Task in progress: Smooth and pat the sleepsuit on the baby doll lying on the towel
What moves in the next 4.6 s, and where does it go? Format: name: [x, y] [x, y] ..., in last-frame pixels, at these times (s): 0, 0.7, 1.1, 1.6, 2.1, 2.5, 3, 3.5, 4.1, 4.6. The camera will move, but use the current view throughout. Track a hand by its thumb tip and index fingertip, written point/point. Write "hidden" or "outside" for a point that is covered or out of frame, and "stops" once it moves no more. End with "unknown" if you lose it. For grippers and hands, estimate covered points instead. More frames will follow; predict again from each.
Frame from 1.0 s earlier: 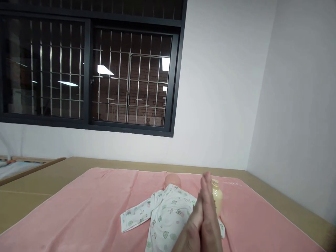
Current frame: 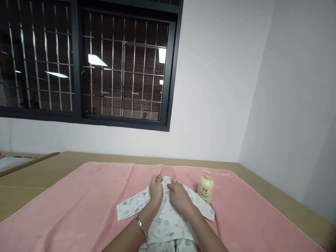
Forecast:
left hand: [159, 175]/[162, 176] [162, 178]/[166, 180] [166, 183]/[171, 182] [166, 186]/[165, 180] [165, 186]/[168, 183] stops
right hand: [171, 186]/[165, 182] [170, 185]/[171, 178] [169, 186]/[168, 178] [174, 184]/[172, 179] [171, 189]/[166, 186] [171, 188]/[169, 185] [171, 188]/[169, 188] [172, 187]/[170, 183] stops

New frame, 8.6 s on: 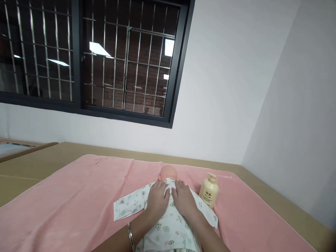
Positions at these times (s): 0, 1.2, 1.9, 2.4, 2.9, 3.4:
baby doll in white patterned sleepsuit: [168, 216] [166, 215] [166, 217] [167, 217] [165, 220] [178, 221]
left hand: [166, 188]/[169, 186] [162, 186]/[164, 180] [163, 187]/[165, 183] [164, 188]/[164, 180] [163, 189]/[163, 182] [182, 167]/[185, 167]
right hand: [174, 188]/[174, 181] [171, 190]/[168, 179] [170, 192]/[168, 180] [169, 194]/[167, 182] [166, 198]/[167, 184] [198, 182]/[200, 172]

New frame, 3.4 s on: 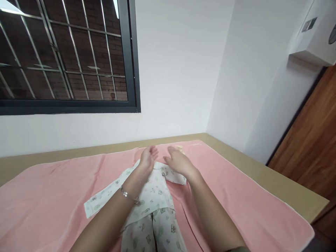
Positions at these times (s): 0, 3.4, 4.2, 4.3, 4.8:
baby doll in white patterned sleepsuit: [151, 192] [151, 192] [141, 189] [144, 189] [145, 189]
right hand: [165, 155]/[168, 147] [131, 196]/[125, 167] [145, 175]/[144, 164] [142, 172]/[140, 163] [145, 166]/[142, 160]

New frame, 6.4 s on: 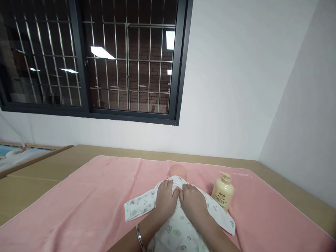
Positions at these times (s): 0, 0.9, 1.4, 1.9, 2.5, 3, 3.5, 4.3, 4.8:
right hand: [182, 188]/[183, 190] [181, 189]/[181, 181] [181, 189]/[180, 181] [182, 189]/[182, 188] [182, 188]/[181, 181] [183, 188]/[185, 184] [182, 188]/[181, 181] stops

